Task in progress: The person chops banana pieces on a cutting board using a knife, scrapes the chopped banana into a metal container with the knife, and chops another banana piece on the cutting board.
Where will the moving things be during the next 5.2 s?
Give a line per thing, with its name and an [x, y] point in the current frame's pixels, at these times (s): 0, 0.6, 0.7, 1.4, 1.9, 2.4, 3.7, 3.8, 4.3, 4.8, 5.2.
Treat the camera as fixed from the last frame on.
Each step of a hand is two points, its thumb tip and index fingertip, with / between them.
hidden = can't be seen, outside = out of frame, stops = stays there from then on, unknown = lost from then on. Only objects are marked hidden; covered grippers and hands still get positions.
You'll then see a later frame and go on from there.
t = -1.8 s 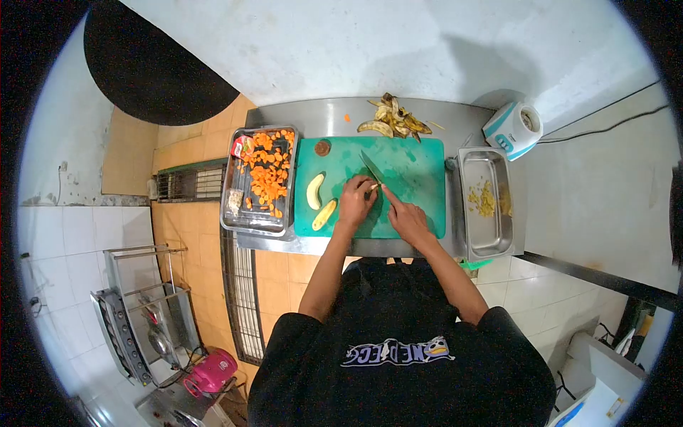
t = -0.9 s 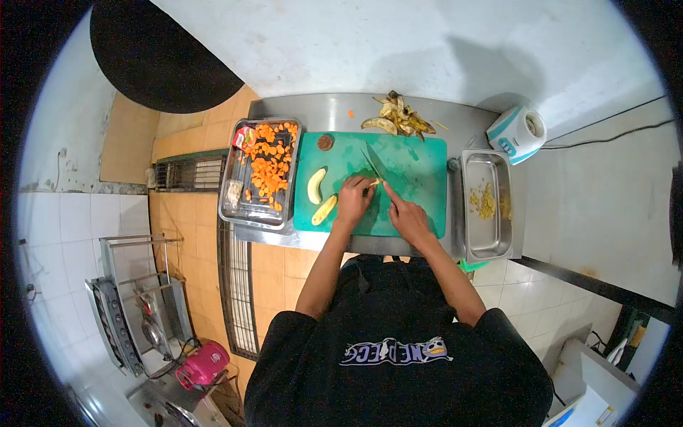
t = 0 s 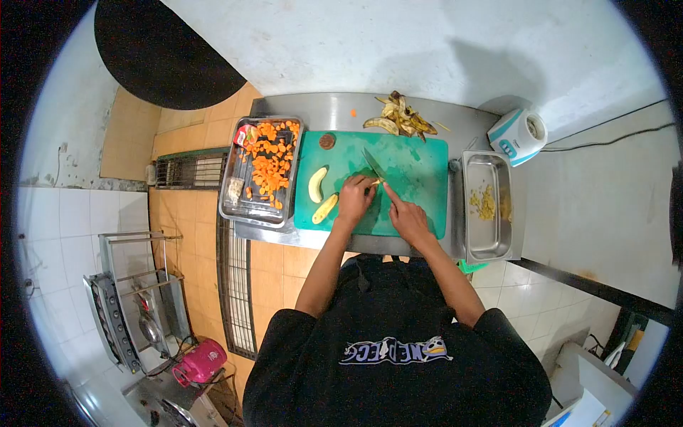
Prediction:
black-handled kitchen knife: [381, 176] [380, 174] [381, 176] [381, 176] [381, 176] [380, 178] [384, 192] [388, 195] [388, 196] [383, 192] [381, 181]
right hand: [391, 207]/[386, 181] [390, 207]/[385, 182] [391, 206]/[386, 182] [390, 207]/[385, 182] [389, 207]/[384, 183] [391, 208]/[384, 183] [398, 220]/[391, 195] [402, 221]/[394, 197] [400, 224]/[394, 199] [395, 221]/[389, 196] [390, 210]/[385, 184]

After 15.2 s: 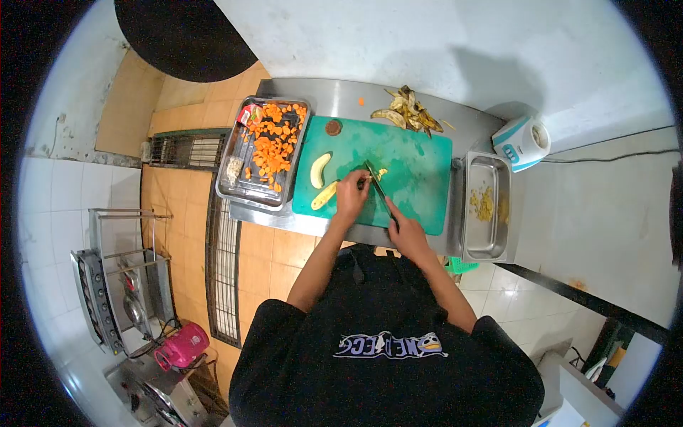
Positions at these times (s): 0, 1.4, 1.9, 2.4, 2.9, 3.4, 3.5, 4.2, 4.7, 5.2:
black-handled kitchen knife: [382, 193] [384, 196] [387, 197] [387, 194] [387, 193] [401, 187] [403, 188] [391, 199] [394, 192] [400, 186]
left hand: [368, 179]/[367, 173] [371, 182]/[368, 178] [372, 178]/[368, 175] [371, 178]/[366, 172] [368, 178]/[365, 169] [382, 180]/[375, 169] stops
right hand: [392, 223]/[389, 196] [395, 223]/[392, 197] [397, 224]/[392, 198] [398, 223]/[393, 198] [399, 222]/[395, 196] [409, 216]/[408, 188] [411, 216]/[409, 189] [399, 226]/[398, 199] [404, 221]/[403, 193] [413, 210]/[408, 187]

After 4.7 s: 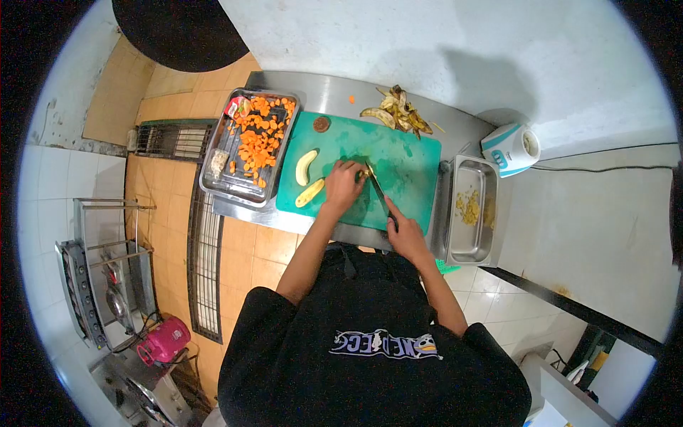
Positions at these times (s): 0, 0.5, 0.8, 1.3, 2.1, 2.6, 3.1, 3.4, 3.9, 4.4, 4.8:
black-handled kitchen knife: [380, 192] [387, 187] [387, 184] [388, 182] [382, 182] [379, 192] [375, 188] [373, 185] [371, 187] [371, 179] [375, 184]
left hand: [363, 177]/[364, 169] [366, 177]/[360, 169] [359, 174]/[359, 167] [355, 176]/[358, 166] [350, 179]/[349, 172] [359, 180]/[356, 174] stops
right hand: [389, 222]/[389, 195] [399, 212]/[394, 188] [408, 206]/[394, 185] [413, 206]/[396, 185] [403, 203]/[387, 183] [392, 220]/[386, 196] [383, 217]/[381, 192] [382, 210]/[379, 186] [378, 211]/[376, 186] [377, 205]/[375, 181] [383, 212]/[381, 188]

